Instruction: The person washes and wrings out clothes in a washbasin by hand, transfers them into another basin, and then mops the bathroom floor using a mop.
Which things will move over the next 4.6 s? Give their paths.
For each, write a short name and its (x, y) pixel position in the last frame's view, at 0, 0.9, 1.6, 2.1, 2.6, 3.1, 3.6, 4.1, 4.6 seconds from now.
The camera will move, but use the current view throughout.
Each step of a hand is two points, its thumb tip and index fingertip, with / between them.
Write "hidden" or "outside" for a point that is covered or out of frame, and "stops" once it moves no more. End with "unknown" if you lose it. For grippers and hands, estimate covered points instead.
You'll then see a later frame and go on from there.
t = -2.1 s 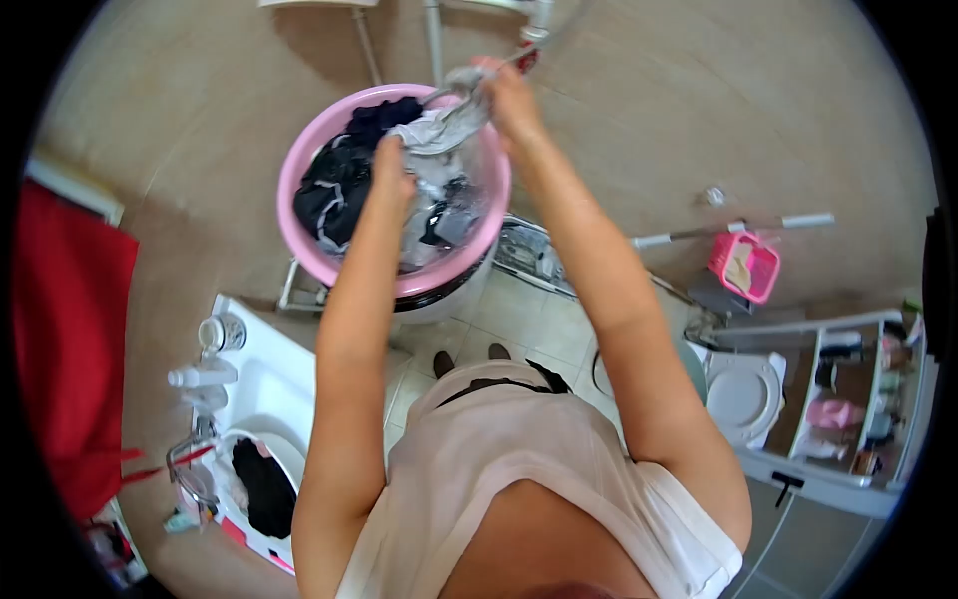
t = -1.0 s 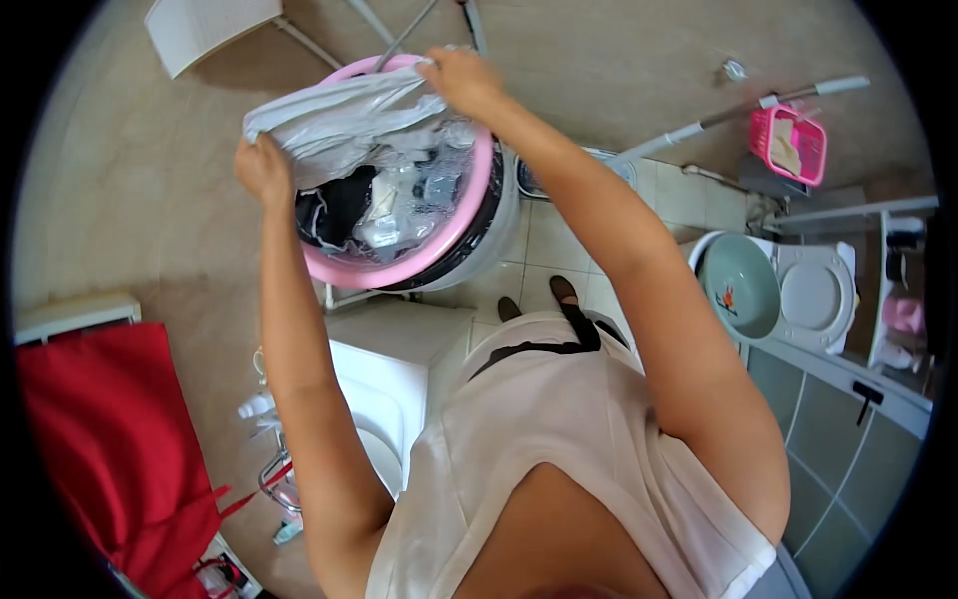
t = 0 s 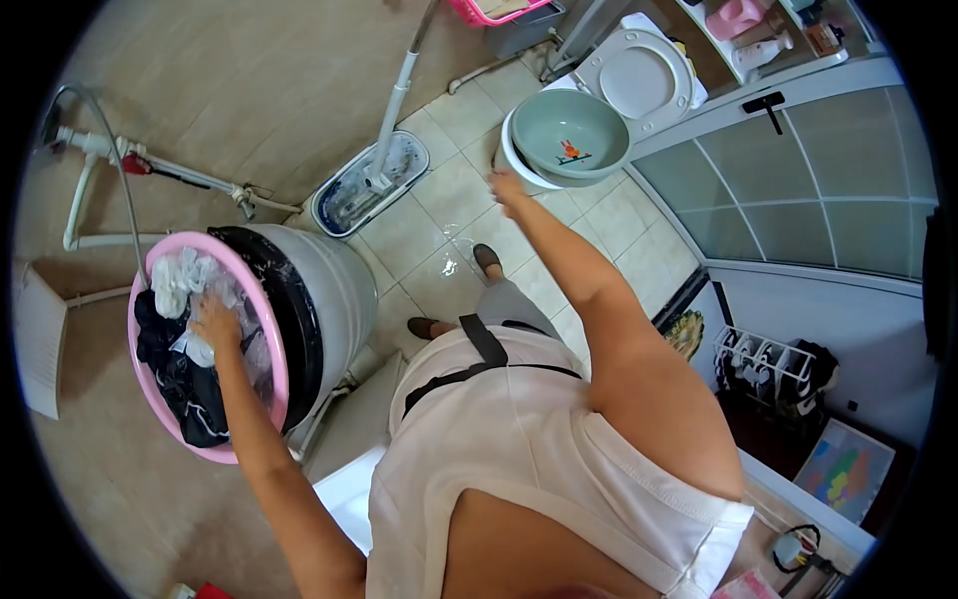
green plastic basin: (569, 136) (565, 133) (394, 200) (320, 231) (318, 234) (322, 225) (382, 176) (491, 147) (468, 154)
left hand: (231, 313)/(211, 288) (234, 312)/(222, 298) (217, 288)/(228, 280) (213, 294)/(224, 285) (211, 300)/(216, 295) (207, 287)/(215, 277) (216, 324)/(223, 308) (234, 312)/(237, 307) (253, 308)/(245, 310)
right hand: (485, 176)/(492, 171) (583, 164)/(584, 170) (476, 197)/(475, 193) (400, 216)/(404, 198) (402, 213)/(404, 197) (403, 199)/(407, 192) (482, 208)/(474, 204) (545, 158)/(548, 160) (491, 155)/(504, 153)

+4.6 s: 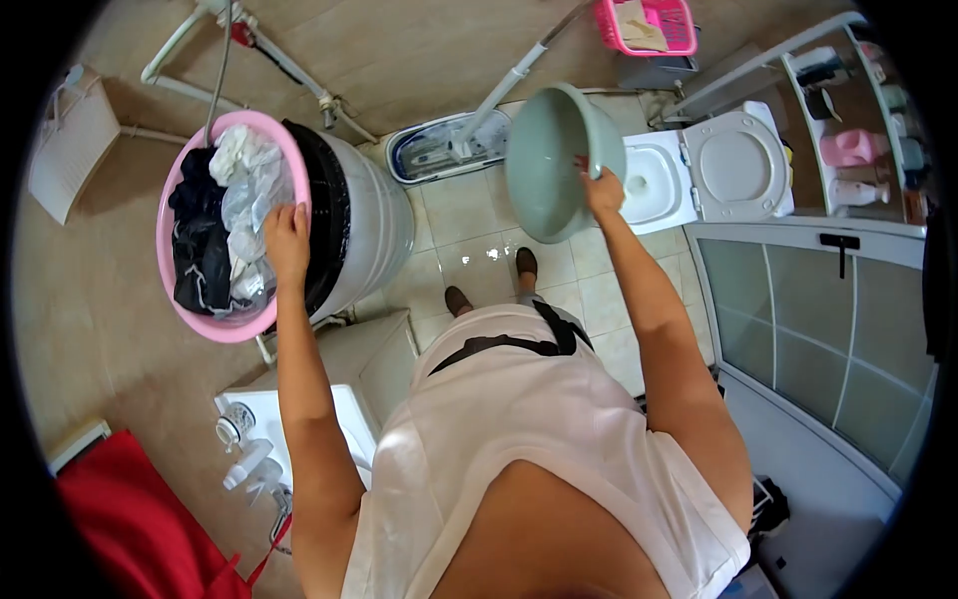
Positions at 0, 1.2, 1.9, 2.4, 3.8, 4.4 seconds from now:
green plastic basin: (561, 163) (658, 185) (635, 188) stops
light grey garment: (244, 210) (244, 210) (237, 208) (262, 204) (189, 210) (158, 237)
left hand: (300, 210)/(293, 208) (278, 238)/(247, 241) (186, 231)/(197, 218) (244, 232)/(245, 222) (172, 212)/(186, 185) (151, 211)/(167, 189)
right hand: (581, 174)/(594, 177) (625, 217)/(625, 220) (273, 192)/(255, 185) (261, 194)/(258, 191) (182, 159)/(171, 165) (149, 233)/(154, 204)

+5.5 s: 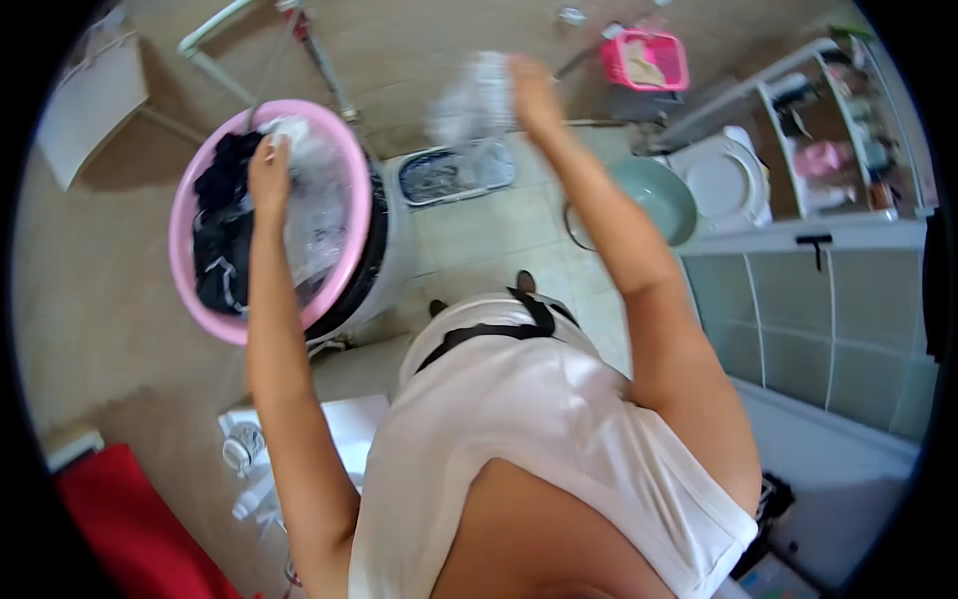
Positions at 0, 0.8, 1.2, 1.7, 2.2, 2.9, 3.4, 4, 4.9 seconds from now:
white garment: (292, 142) (296, 147) (312, 140) (258, 188) (292, 178) (222, 179) (259, 169) (291, 175) (650, 198)
light grey garment: (473, 102) (604, 190) (637, 218) stops
left hand: (284, 138)/(277, 138) (309, 176)/(288, 145) (284, 139)/(289, 124) (221, 189)/(211, 192) (304, 222)/(291, 195) (220, 191)/(255, 179) (242, 136)/(253, 140) (263, 127)/(269, 143) (327, 213)/(331, 203)
right hand: (511, 67)/(507, 63) (517, 133)/(511, 123) (319, 131)/(307, 142) (249, 158)/(247, 164) (318, 186)/(308, 187) (184, 160)/(176, 150) (267, 135)/(247, 172) (291, 143)/(273, 159) (676, 136)/(669, 143)

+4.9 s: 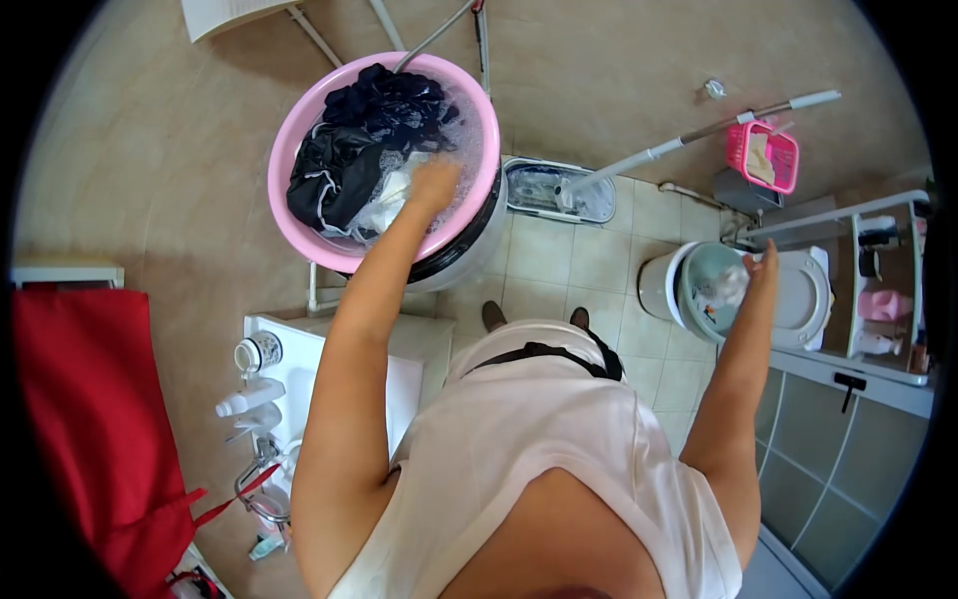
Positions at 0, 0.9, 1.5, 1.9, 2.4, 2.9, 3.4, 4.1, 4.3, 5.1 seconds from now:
white garment: (728, 285) (703, 284) stops
black pants with grey stripes: (332, 178) (364, 116) (367, 167) (377, 159) (400, 147) (415, 142) (410, 140) (409, 139) (394, 156) (395, 162)
left hand: (447, 175)/(452, 168) (267, 79)/(270, 73) (407, 188)/(390, 151) (376, 129)/(377, 125) (353, 70)/(363, 65) (385, 199)/(353, 162) (397, 186)/(382, 168) (367, 147)/(360, 155) (393, 133)/(385, 137) (325, 186)/(332, 188)
right hand: (769, 236)/(761, 240) (416, 88)/(412, 92) (422, 170)/(409, 143) (401, 128)/(411, 106) (401, 97)/(386, 105) (413, 118)/(433, 81) (410, 143)/(421, 97) (413, 147)/(438, 116) (408, 130)/(426, 123) (411, 190)/(385, 169)

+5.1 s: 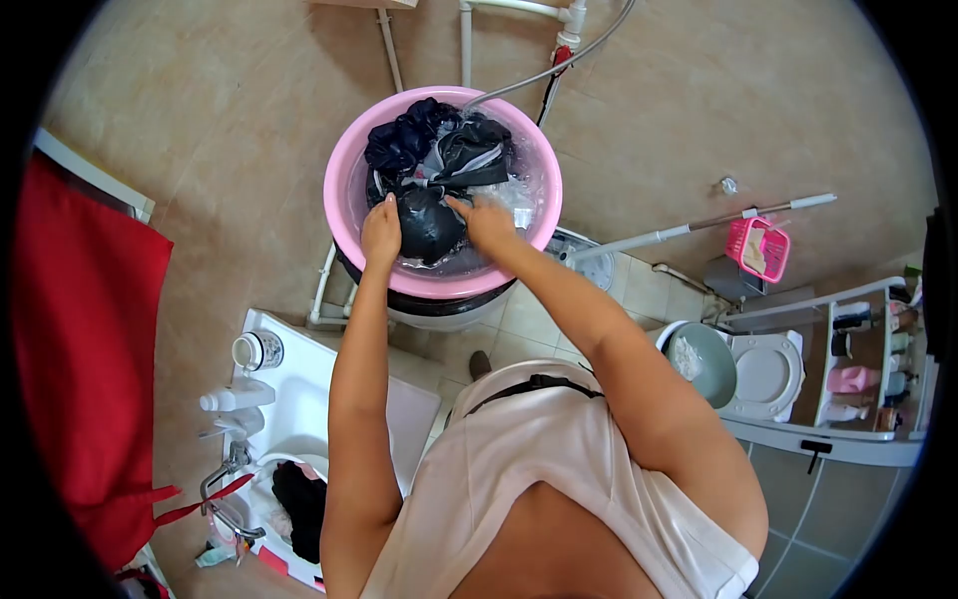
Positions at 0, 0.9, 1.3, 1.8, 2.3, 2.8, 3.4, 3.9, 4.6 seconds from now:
black pants with grey stripes: (442, 195) (408, 199) (419, 218) (424, 200) (421, 206) (534, 127) (705, 150) (779, 224) (788, 297)
left hand: (392, 198)/(393, 203) (372, 208)/(367, 200) (429, 231)/(428, 192) (439, 234)/(438, 212) (454, 235)/(441, 193) (441, 249)/(433, 202) (436, 249)/(431, 221) (483, 257)/(467, 239) (477, 257)/(452, 254)
right hand: (471, 226)/(451, 199) (551, 87)/(531, 84) (481, 215)/(457, 176) (473, 200)/(451, 186) (521, 144)/(477, 126) (663, 30)/(651, 3) (852, 111)/(854, 93) (809, 173)/(809, 156) (818, 290)/(825, 275)

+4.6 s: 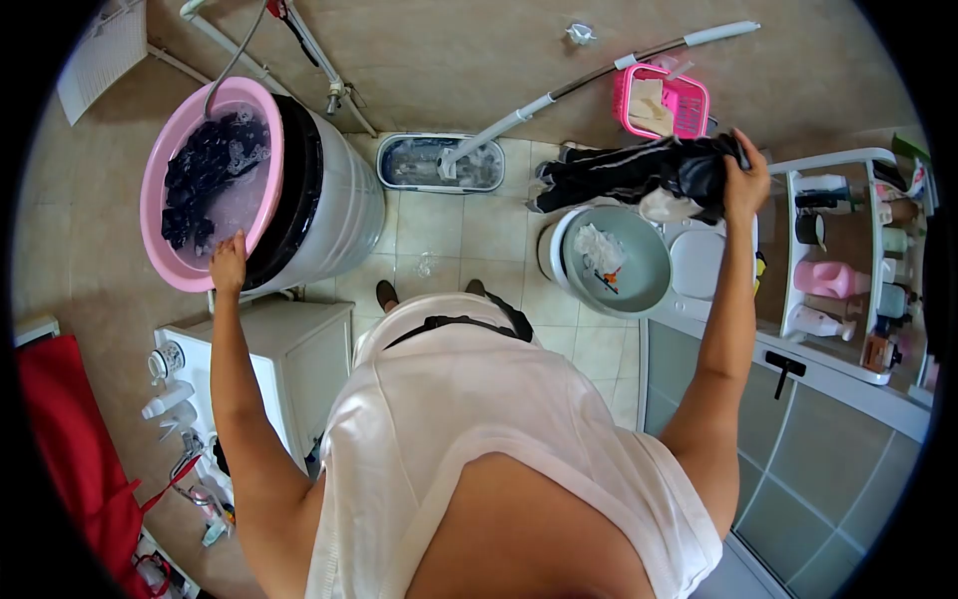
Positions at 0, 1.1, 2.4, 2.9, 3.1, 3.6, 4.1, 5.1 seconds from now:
black pants with grey stripes: (644, 174) (314, 298) stops
navy blue garment: (207, 172) (219, 167) (238, 177) (238, 192) (233, 189) (236, 180) (239, 198) (190, 152)
left hand: (241, 236)/(234, 237) (222, 204)/(208, 176) (205, 214)/(189, 179) (208, 171)/(209, 163) (212, 161)/(215, 162) (156, 189)/(157, 190) (205, 215)/(185, 186) (94, 200)/(105, 196)
right hand: (729, 155)/(737, 131) (383, 161)/(375, 132) (235, 145)/(224, 121) (232, 141)/(238, 153) (215, 152)/(218, 159) (197, 145)/(222, 146) (214, 205)/(200, 177) (164, 80)/(164, 71)

